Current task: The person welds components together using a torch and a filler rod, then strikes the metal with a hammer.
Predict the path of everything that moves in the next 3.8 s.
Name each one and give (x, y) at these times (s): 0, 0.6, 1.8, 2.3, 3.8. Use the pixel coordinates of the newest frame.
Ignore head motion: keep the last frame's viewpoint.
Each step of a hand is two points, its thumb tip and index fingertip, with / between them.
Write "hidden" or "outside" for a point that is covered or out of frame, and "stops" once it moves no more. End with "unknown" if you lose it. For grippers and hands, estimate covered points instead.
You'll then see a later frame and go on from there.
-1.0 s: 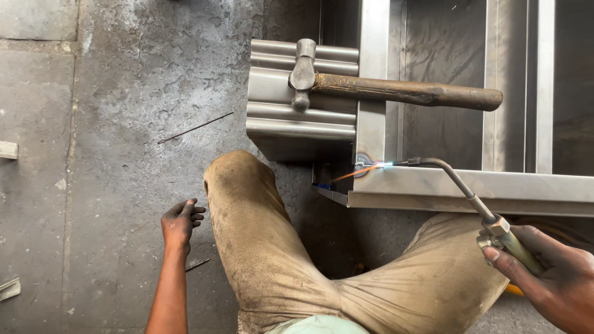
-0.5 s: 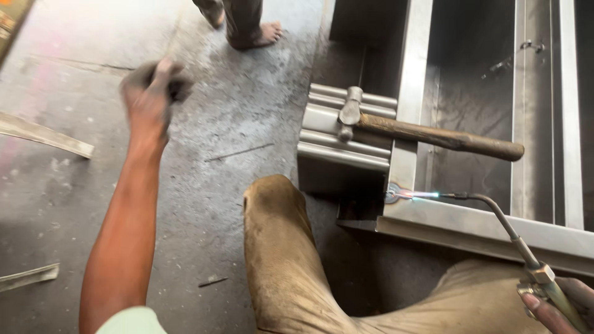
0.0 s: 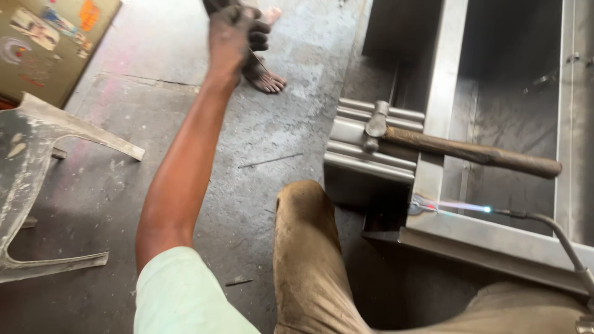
gas welding torch: (577, 266) (558, 287) (530, 279) (535, 292) (523, 288)
long copper-colored filler rod: hidden hidden (315, 199) (333, 229) (336, 231)
left hand: (255, 7)/(251, 8) (198, 167)/(245, 150) (365, 192)/(376, 179) (388, 228)/(390, 213) (394, 228)/(392, 214)
right hand: (552, 300)/(560, 290) outside outside/(558, 326) outside/(560, 332) outside/(553, 322)

